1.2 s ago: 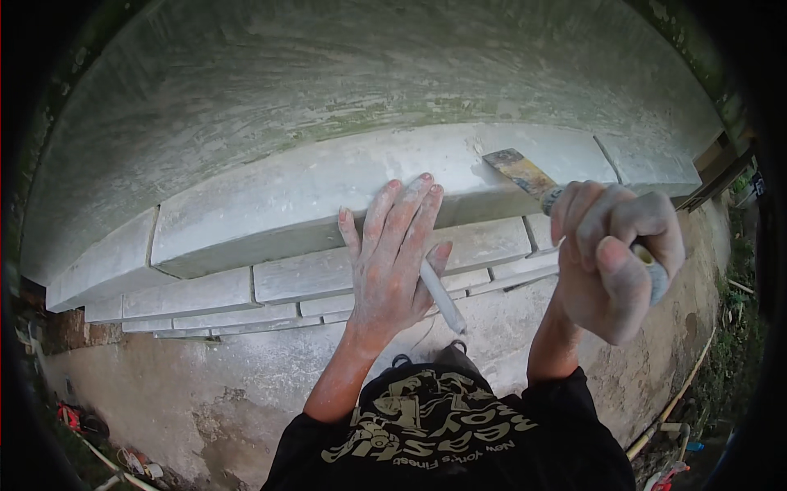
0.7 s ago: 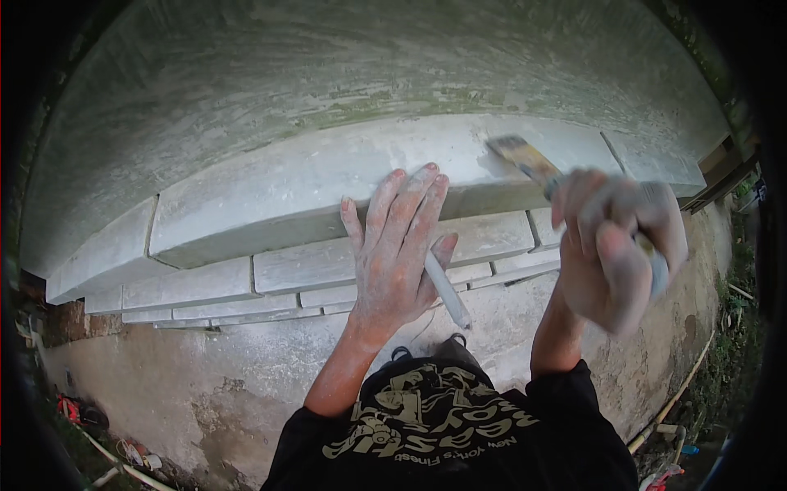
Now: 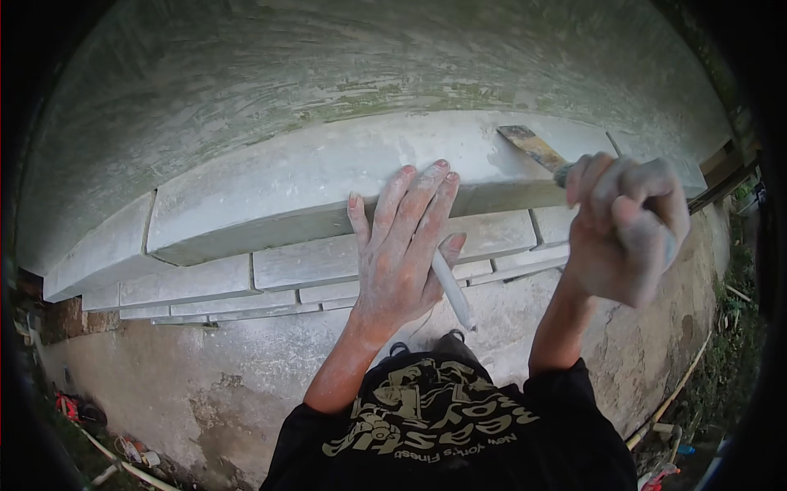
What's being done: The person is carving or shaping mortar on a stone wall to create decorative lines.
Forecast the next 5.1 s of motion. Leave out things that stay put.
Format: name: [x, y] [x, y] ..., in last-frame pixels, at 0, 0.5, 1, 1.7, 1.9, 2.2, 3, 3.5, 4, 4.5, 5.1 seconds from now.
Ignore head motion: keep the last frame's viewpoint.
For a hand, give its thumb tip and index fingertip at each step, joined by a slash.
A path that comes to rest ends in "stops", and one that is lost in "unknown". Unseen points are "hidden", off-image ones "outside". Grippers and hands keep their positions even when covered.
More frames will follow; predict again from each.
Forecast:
rusty putty knife: [562, 171] [566, 179] [547, 162] [564, 172] [585, 208] [582, 205] [576, 190] [551, 170] [567, 186] [561, 184] [580, 227]
right hand: [642, 215]/[638, 223] [624, 215]/[625, 225] [603, 209]/[611, 210] [628, 226]/[627, 228] [657, 270]/[653, 271] [644, 250]/[643, 262] [638, 238]/[638, 246] [623, 208]/[626, 220] [620, 220]/[622, 223] [621, 217]/[620, 218] [646, 273]/[641, 280]

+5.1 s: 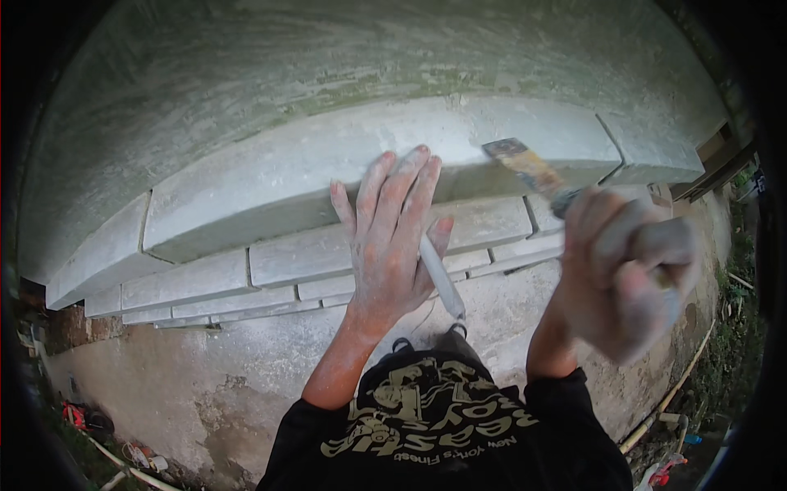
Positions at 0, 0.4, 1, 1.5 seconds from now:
rusty putty knife: [561, 199] [546, 183] [532, 155] [523, 165]
right hand: [635, 242]/[631, 253] [616, 237]/[620, 252] [610, 188]/[614, 200] [603, 192]/[607, 199]

